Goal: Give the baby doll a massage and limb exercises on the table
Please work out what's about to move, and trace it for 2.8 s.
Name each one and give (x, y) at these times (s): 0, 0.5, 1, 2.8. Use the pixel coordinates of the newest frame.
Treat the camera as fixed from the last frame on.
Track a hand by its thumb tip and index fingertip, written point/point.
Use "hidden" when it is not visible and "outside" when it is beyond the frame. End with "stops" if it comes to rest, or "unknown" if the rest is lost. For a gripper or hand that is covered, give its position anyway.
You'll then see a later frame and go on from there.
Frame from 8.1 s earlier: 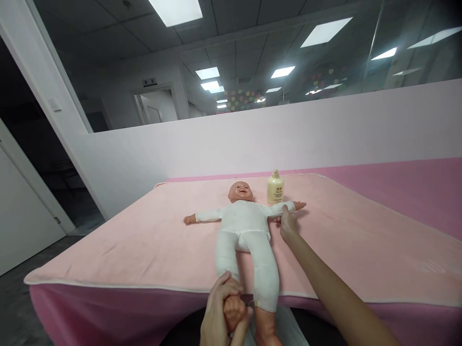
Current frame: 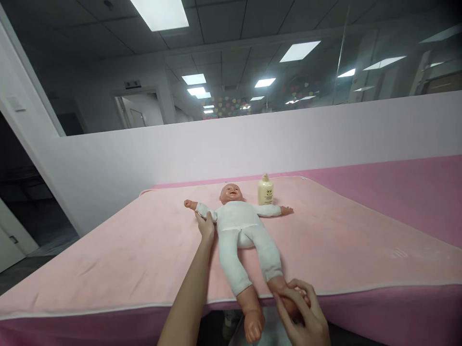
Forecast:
right hand: (281, 291)/(279, 287) (255, 243)/(254, 239) (257, 226)/(257, 226) (268, 258)/(264, 251)

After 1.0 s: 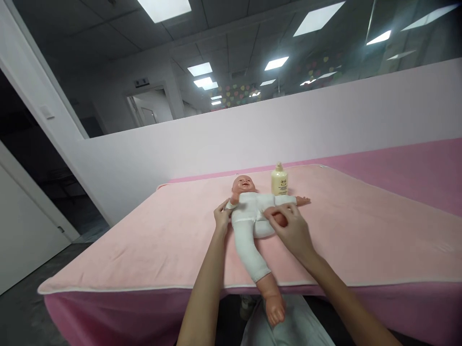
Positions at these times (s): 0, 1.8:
right hand: (271, 216)/(271, 216) (284, 246)/(279, 240)

